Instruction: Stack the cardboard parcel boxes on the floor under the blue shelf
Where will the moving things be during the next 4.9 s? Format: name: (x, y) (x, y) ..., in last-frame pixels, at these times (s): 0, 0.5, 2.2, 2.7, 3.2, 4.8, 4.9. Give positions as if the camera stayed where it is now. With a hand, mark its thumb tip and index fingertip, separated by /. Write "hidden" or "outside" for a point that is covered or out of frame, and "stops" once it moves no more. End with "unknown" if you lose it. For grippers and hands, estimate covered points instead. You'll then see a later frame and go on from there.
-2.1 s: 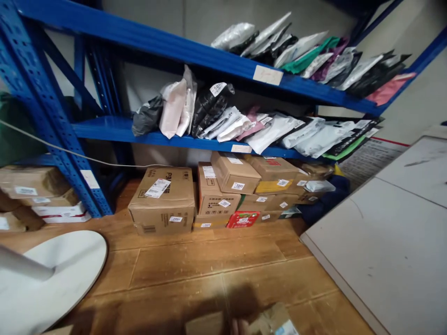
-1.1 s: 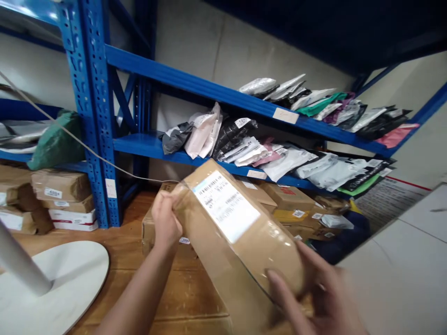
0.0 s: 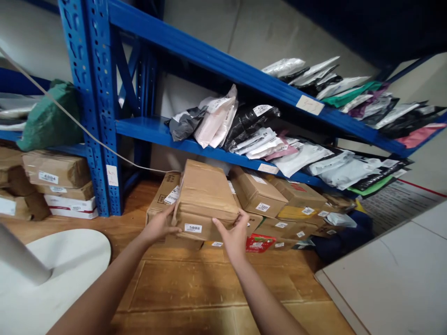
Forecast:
taped cardboard box labeled 5008: (206, 198) (207, 188) stops
long cardboard box labeled 5009: hidden hidden outside outside (352, 314) (255, 238) (257, 239)
left hand: (182, 227)/(178, 202) (185, 213)/(178, 197) unknown
right hand: (216, 215)/(236, 206) (224, 209)/(232, 204) outside outside outside (245, 274)/(263, 272) (248, 272)/(268, 270)

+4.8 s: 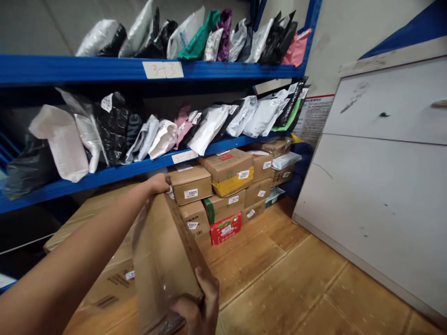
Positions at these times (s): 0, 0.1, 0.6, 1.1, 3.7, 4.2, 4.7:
taped cardboard box labeled 5008: (91, 212) (91, 212) (91, 212) hidden (96, 234) stops
long cardboard box labeled 5009: (166, 261) (166, 261) (154, 247) (149, 214) (143, 212) stops
left hand: (166, 191)/(174, 184) (166, 190)/(173, 183) (176, 188)/(178, 182) unknown
right hand: (159, 318)/(173, 305) (161, 314)/(174, 301) (147, 298)/(158, 266) (151, 241)/(162, 221) unknown

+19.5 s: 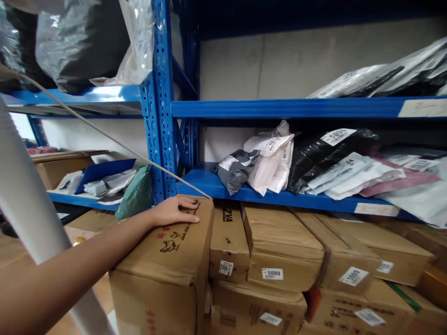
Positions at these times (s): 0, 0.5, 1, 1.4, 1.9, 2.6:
large cardboard box with chicken print: (166, 270) (183, 264) (172, 265) (174, 272) (174, 264) (167, 262)
gray fan power cord: (115, 141) (115, 141) (115, 141) (122, 144) (135, 143) (153, 154)
left hand: (200, 222)/(198, 209) (173, 261)/(176, 235) (178, 267)/(184, 251) (212, 301)/(217, 285) (208, 298)/(213, 294) (203, 293)/(201, 275)

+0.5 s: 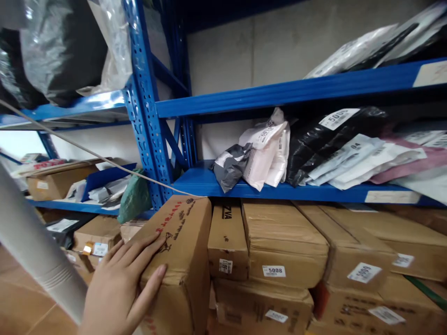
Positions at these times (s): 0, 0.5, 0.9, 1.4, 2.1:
large cardboard box with chicken print: (175, 265) (162, 267) (169, 272) (169, 264) (161, 263)
gray fan power cord: (98, 156) (98, 156) (107, 150) (116, 147) (138, 157)
left hand: (164, 262)/(168, 236) (168, 269)/(174, 252) (206, 301)/(209, 285) (202, 298)/(207, 295) (195, 294)/(192, 276)

